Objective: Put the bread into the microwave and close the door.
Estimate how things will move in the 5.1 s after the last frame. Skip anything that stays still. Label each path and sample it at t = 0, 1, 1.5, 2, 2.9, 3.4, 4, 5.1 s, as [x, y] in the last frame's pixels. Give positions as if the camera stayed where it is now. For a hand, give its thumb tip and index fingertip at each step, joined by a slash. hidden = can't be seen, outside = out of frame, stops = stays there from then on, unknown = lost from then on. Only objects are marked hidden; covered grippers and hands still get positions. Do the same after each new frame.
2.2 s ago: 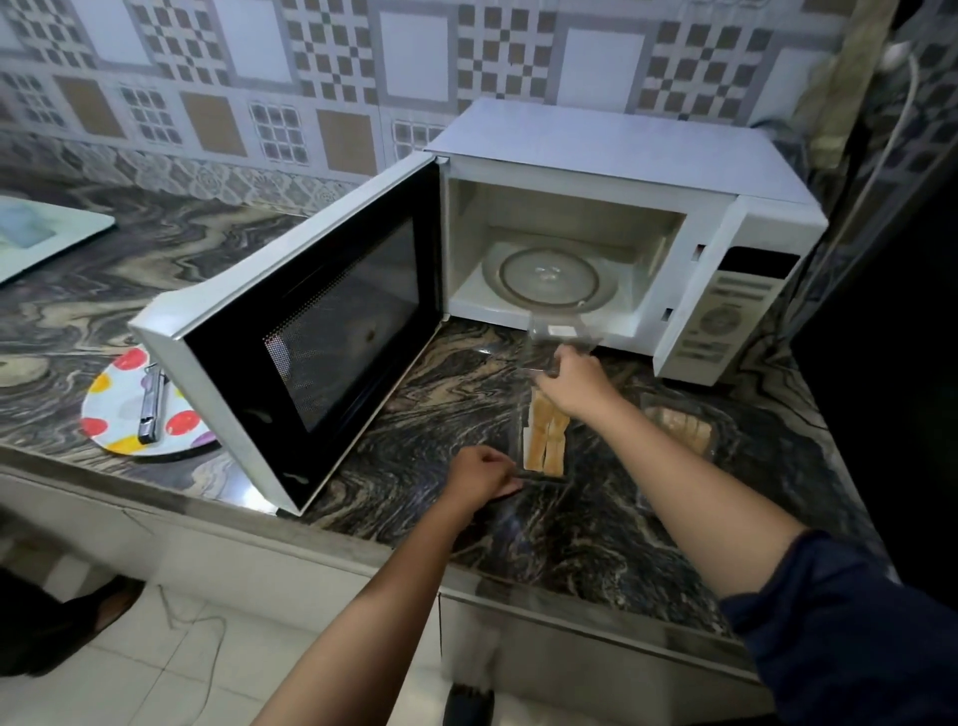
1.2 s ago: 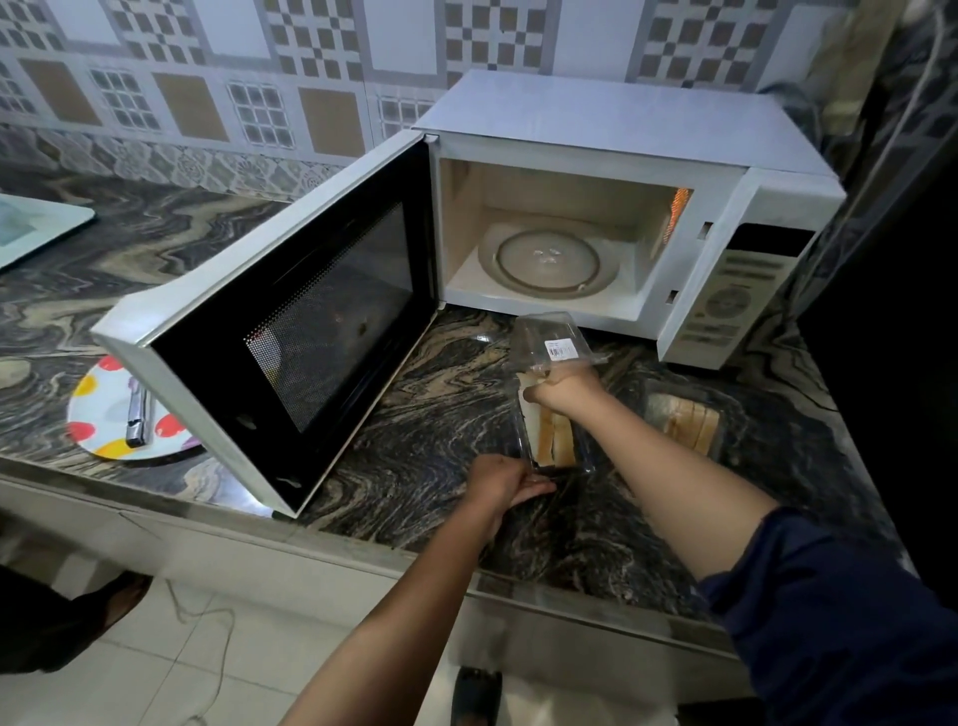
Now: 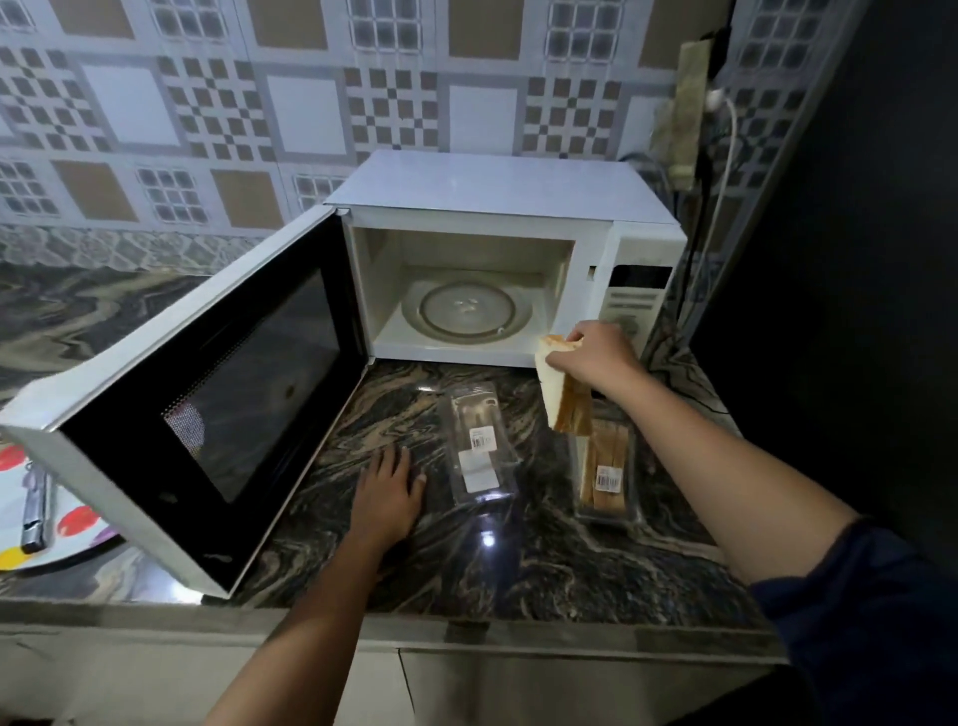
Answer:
triangular bread sandwich: [564, 389] [489, 308] [488, 292] stops
clear plastic sandwich container: [605, 469] [605, 469] [605, 469] [605, 469] [605, 469] [614, 465] [611, 472] [612, 449]
left hand: [422, 471]/[402, 443] [426, 391]/[417, 371] [425, 385]/[416, 364] [425, 392]/[415, 371] [501, 561]/[493, 541] [600, 517]/[595, 509] [599, 538]/[584, 514] [581, 518]/[582, 511]
right hand: [550, 356]/[563, 346] [464, 273]/[493, 267] [473, 301]/[499, 268] [479, 299]/[497, 291] [623, 487]/[618, 482] [607, 516]/[603, 518] [608, 517]/[605, 521] [568, 427]/[604, 408]

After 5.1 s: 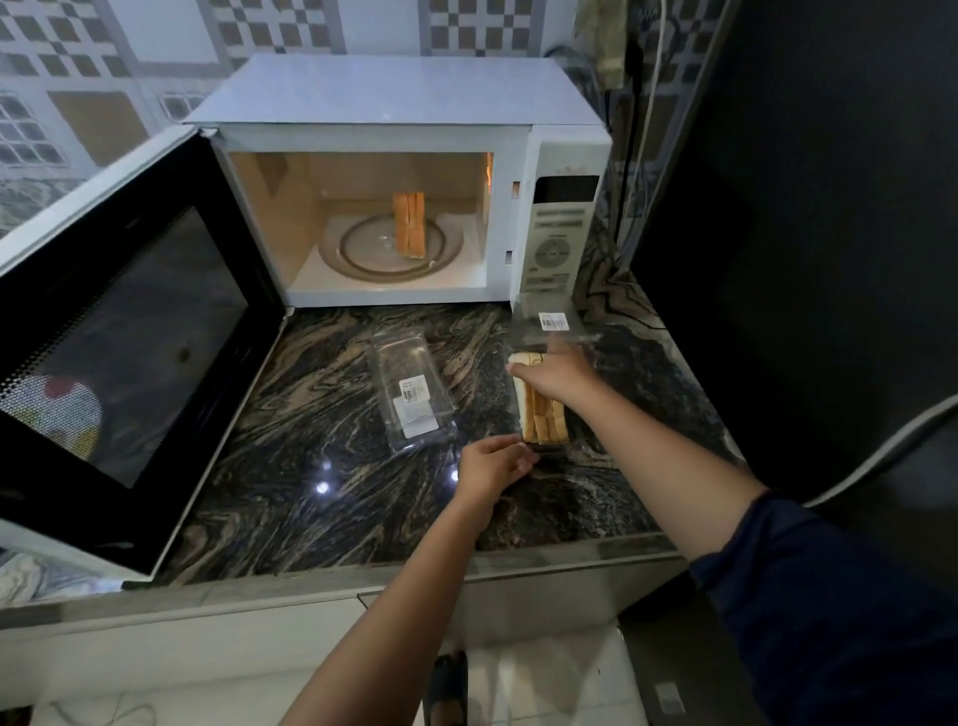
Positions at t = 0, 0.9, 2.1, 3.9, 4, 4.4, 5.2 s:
triangular bread sandwich: [540, 404] [553, 399] [577, 341] hidden [361, 248] [364, 227] [368, 230]
left hand: [523, 450]/[524, 443] [534, 450]/[535, 442] [439, 536]/[423, 465] [351, 351]/[352, 324] [354, 358]/[354, 336] [357, 367]/[357, 352] [356, 365]/[357, 349]
right hand: [503, 361]/[541, 337] [528, 367]/[549, 355] [553, 299]/[579, 287] unknown

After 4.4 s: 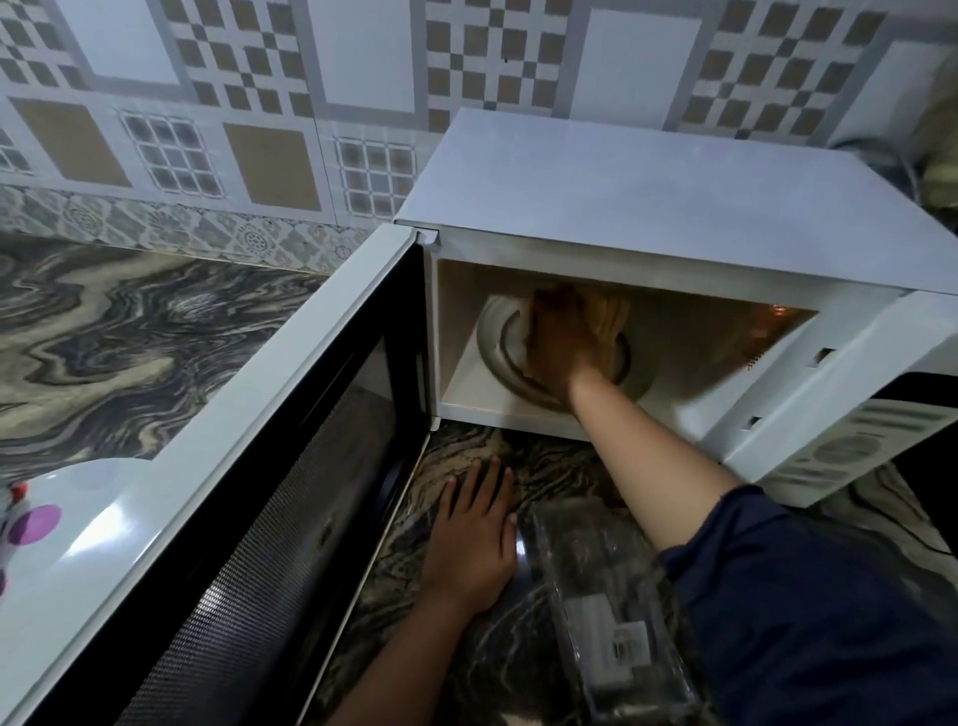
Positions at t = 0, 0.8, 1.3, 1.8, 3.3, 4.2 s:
triangular bread sandwich: [609, 326] [602, 331] [598, 337] [600, 345] stops
clear plastic sandwich container: [611, 611] [611, 611] [611, 611] [611, 611] [633, 720] [636, 689]
left hand: [511, 524]/[506, 490] [511, 522]/[507, 488] [513, 513]/[509, 463] [519, 528]/[508, 484] outside/[586, 709] outside
right hand: [534, 332]/[542, 292] [591, 343]/[613, 324] [610, 348]/[606, 336] [631, 459]/[636, 431] outside outside

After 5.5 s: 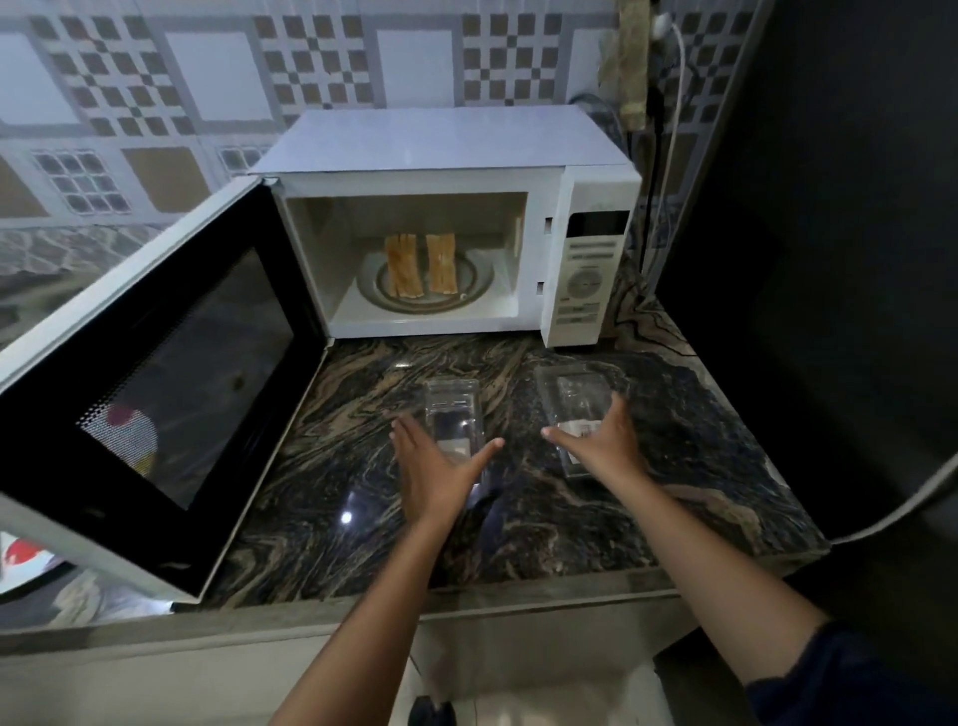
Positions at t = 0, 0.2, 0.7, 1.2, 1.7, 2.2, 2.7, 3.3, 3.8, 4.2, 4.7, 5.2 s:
clear plastic sandwich container: [455, 428] [454, 425] [438, 403] [399, 251] [358, 84] [380, 110] [396, 111] stops
clear plastic sandwich container: [578, 415] [577, 413] [574, 389] [552, 204] [480, 80] [481, 107] stops
white microwave door with dark window: [172, 374] [172, 374] [172, 374] [172, 374] [172, 374] [172, 374] [172, 374] [172, 374] [172, 374] [172, 374] [201, 391] [255, 393]
left hand: [501, 440]/[401, 413] [498, 443]/[421, 402] [477, 428]/[419, 399] [446, 267]/[369, 233] [401, 93]/[321, 72] [416, 106]/[341, 90] [406, 122]/[376, 117] [401, 118]/[370, 122] [387, 92]/[358, 116] [260, 75]/[248, 111] outside [97, 512]/[124, 490]
right hand: [542, 428]/[616, 388] [548, 437]/[608, 399] [551, 417]/[602, 375] [522, 251]/[590, 191] [447, 96]/[521, 58] [446, 118]/[517, 92] [454, 115]/[515, 103] [457, 114]/[519, 111] [475, 123]/[516, 110] [456, 138]/[495, 125] outside [27, 452]/[106, 450]

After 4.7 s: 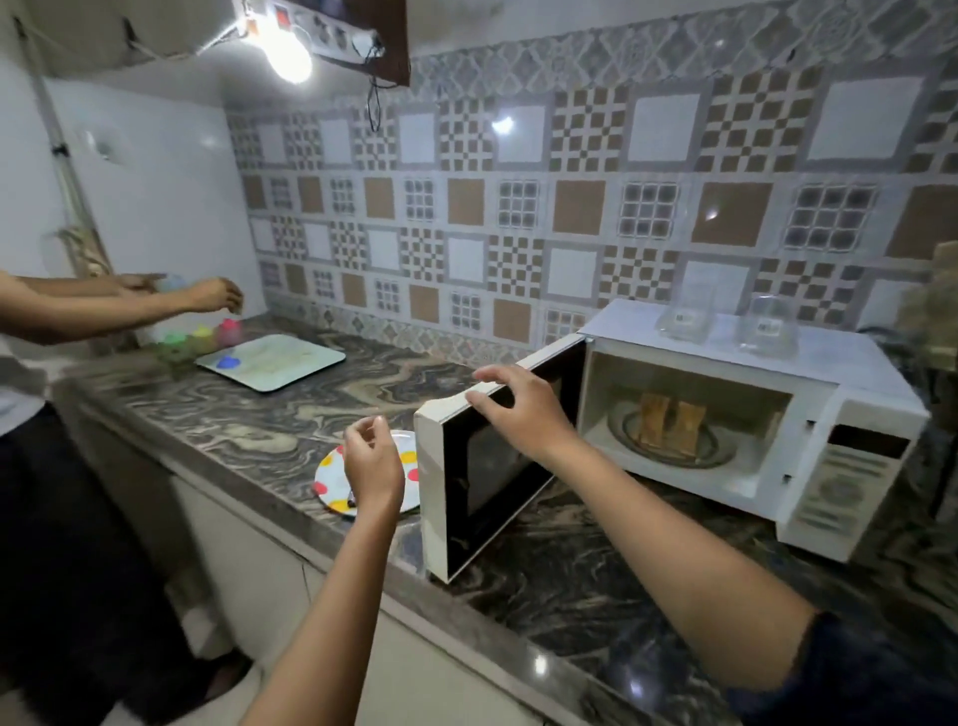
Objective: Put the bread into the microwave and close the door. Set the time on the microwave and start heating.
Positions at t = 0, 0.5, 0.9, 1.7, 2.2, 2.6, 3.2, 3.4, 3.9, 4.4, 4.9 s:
white microwave door with dark window: [506, 449] [533, 462] [606, 462] [647, 431] [646, 425] [651, 423] [646, 421] [647, 420] [650, 417] [659, 416] [659, 416]
left hand: [377, 421]/[379, 421] [469, 484]/[482, 480] [659, 532]/[641, 513] [789, 485]/[781, 502] [792, 483]/[790, 499] [790, 483]/[788, 497] [790, 476]/[787, 488] [786, 478]/[781, 489] stops
right hand: [469, 394]/[473, 379] [482, 438]/[504, 452] [663, 472]/[694, 476] [810, 424]/[870, 376] [819, 406]/[862, 394] [821, 403]/[863, 393] [828, 416]/[882, 388] [853, 457]/[935, 431] [829, 512]/[881, 479] [829, 501]/[873, 481] [835, 491]/[869, 484]

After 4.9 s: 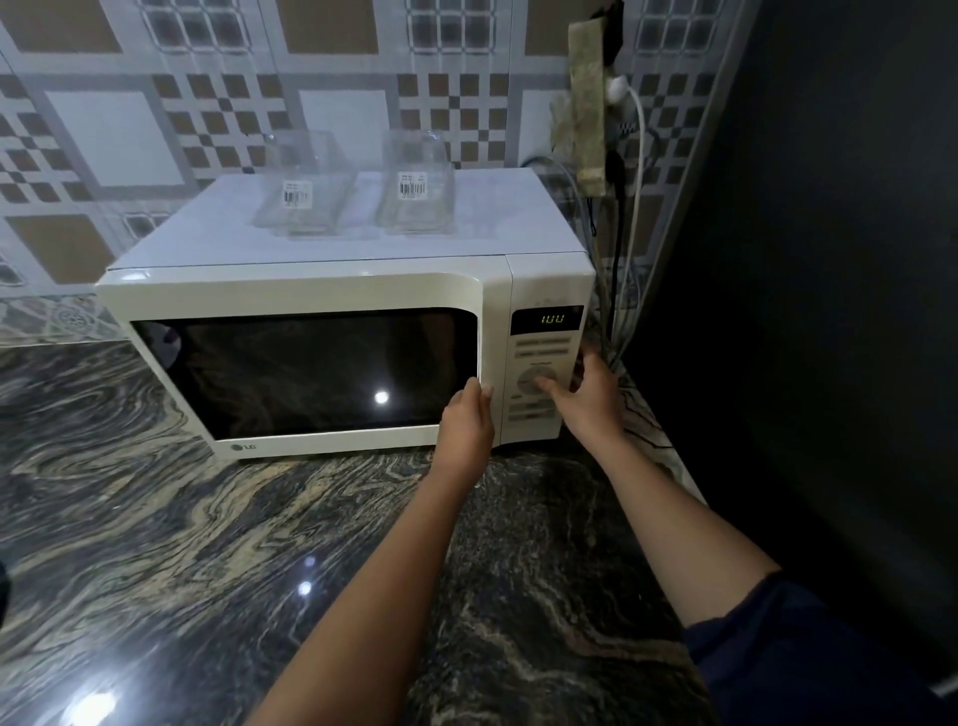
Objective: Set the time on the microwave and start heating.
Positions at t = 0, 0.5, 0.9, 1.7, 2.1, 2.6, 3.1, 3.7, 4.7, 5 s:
left hand: [486, 388]/[486, 408] [444, 492]/[432, 463] [437, 509]/[419, 469] [434, 506]/[419, 467] [436, 507]/[418, 468] [436, 507]/[420, 468] [437, 508]/[422, 466] [437, 510]/[422, 467] [490, 346]/[485, 372] [488, 344]/[481, 373]
right hand: [534, 378]/[561, 355] [526, 481]/[540, 454] [514, 499]/[525, 462] [515, 499]/[526, 460] [514, 500]/[526, 461] [518, 485]/[534, 456] [534, 423]/[561, 415] [534, 421]/[560, 414] [529, 283]/[525, 250] [532, 284]/[526, 253]

